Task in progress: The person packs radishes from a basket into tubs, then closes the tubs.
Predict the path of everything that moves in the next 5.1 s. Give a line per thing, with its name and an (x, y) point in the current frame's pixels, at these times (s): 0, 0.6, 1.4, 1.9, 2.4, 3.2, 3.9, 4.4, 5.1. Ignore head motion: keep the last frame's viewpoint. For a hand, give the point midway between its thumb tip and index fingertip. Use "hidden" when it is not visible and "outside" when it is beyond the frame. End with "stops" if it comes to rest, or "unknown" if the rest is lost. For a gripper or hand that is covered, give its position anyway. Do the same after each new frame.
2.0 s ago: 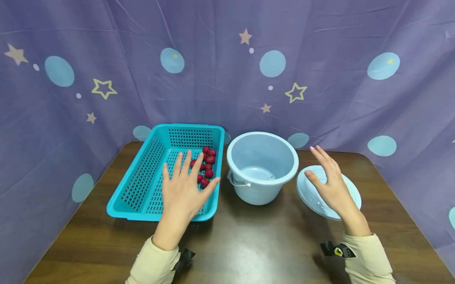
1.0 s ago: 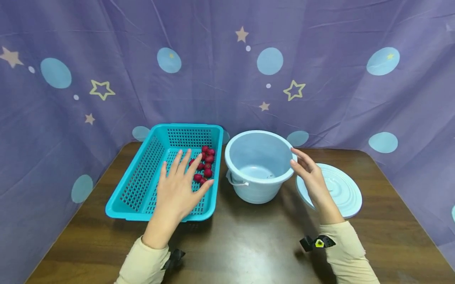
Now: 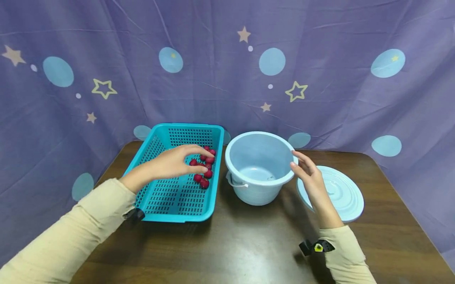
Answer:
red radish: (204, 184) (204, 184) (204, 182) (204, 182) (203, 172) (212, 152) (230, 144) (237, 146) (238, 148)
left hand: (205, 164) (202, 174) (199, 184) (201, 185) (200, 175) (207, 155) (227, 147) (235, 149) (235, 149)

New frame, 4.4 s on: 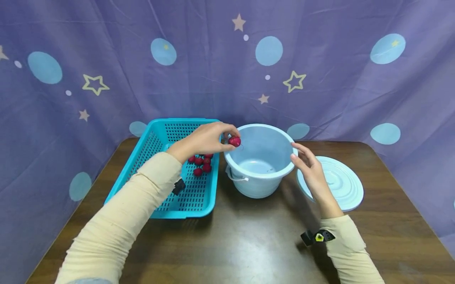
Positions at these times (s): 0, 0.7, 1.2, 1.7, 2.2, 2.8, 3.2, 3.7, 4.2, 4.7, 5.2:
red radish: (198, 172) (198, 172) (198, 172) (198, 172) (198, 172) (198, 172) (198, 172) (197, 172) (197, 165) (201, 154) (210, 144)
left hand: (232, 144) (233, 144) (221, 138) (204, 143) (198, 156) (196, 169) (194, 172) (193, 174) (193, 168) (198, 157) (208, 147)

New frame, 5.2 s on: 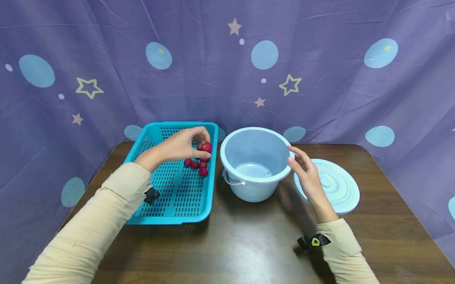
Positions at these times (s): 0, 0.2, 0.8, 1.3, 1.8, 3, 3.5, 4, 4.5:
red radish: (206, 148) (213, 146) (231, 152) (233, 166) hidden hidden hidden hidden hidden
left hand: (205, 150) (211, 148) (229, 154) (228, 155) (212, 147) (188, 152) (184, 163) stops

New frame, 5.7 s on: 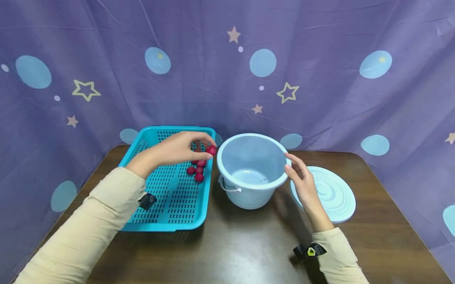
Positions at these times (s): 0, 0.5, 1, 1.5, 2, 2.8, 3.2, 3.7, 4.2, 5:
red radish: (211, 150) (231, 152) (238, 157) (236, 158) (237, 164) (239, 173) stops
red radish: (191, 170) (191, 170) (191, 170) (191, 170) (191, 170) (191, 170) (191, 170) (191, 170) (191, 170) (195, 158)
left hand: (208, 153) (229, 154) (236, 159) (232, 161) (225, 148) (197, 150) (192, 159) (190, 169) (188, 173) (194, 161)

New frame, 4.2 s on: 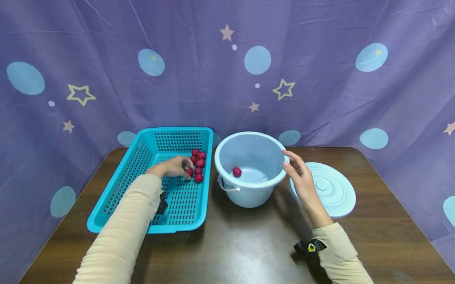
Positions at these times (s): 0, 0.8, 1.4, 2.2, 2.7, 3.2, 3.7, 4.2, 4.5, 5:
red radish: (189, 171) (192, 159) (205, 150) (236, 152) (239, 164) (252, 172) (265, 179) hidden hidden hidden
left hand: (186, 174) (191, 162) (205, 153) (235, 156) (237, 168) (236, 161) (214, 145) (196, 152) (194, 161) (193, 172)

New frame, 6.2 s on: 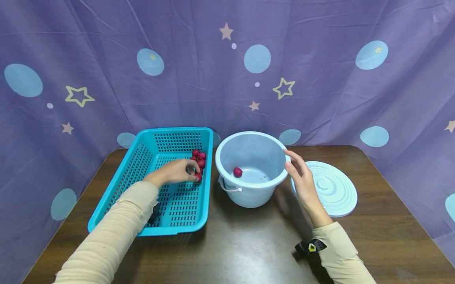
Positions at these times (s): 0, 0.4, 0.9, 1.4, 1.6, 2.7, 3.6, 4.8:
red radish: (197, 177) (192, 167) (190, 157) (194, 154) (199, 152) (229, 159) (252, 176) (252, 176)
left hand: (193, 176) (188, 167) (185, 157) (190, 154) (195, 153) (224, 160) (221, 159) (198, 158)

